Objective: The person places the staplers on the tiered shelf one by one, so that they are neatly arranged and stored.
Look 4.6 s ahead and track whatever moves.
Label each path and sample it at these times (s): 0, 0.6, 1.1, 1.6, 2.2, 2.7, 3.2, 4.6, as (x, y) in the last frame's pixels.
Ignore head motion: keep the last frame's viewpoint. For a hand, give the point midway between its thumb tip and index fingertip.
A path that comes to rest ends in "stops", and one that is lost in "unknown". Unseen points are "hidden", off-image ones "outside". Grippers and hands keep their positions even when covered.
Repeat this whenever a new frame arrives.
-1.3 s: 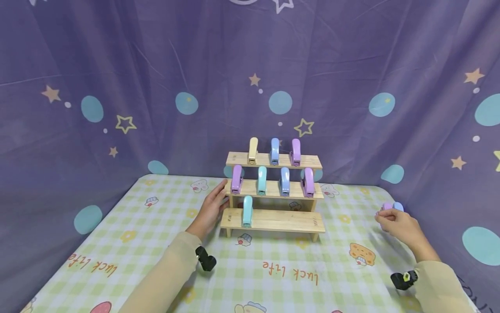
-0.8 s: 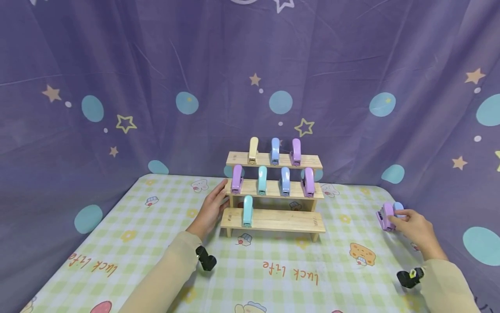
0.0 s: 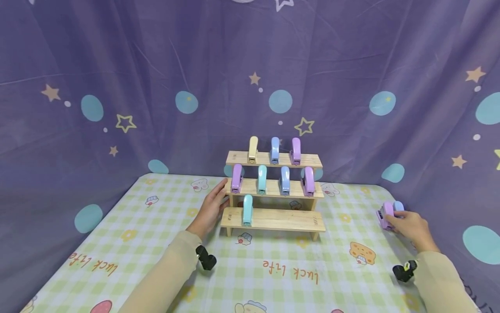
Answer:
purple stapler: (387, 216) (382, 216) (375, 218) (363, 216) (341, 218) (314, 219) (287, 217) (272, 211)
right hand: (385, 215) (378, 219) (371, 218) (358, 218) (336, 221) (309, 222) (281, 220) (266, 214)

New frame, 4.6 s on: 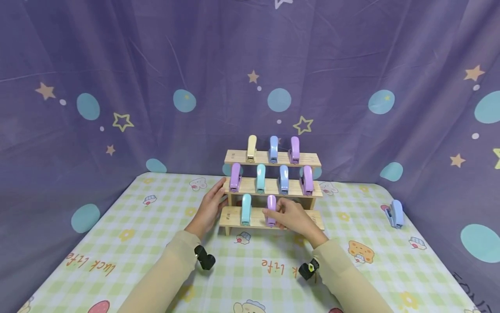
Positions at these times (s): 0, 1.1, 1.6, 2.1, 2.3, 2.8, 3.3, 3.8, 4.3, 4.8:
blue stapler: (395, 214) (395, 214) (395, 214) (395, 214) (395, 214) (396, 214) (395, 214) (391, 216) (380, 213) (360, 211)
right hand: (265, 214) (333, 207) (380, 205) (399, 209) (398, 209) (393, 213) (392, 214) (388, 214) (375, 212) (354, 211)

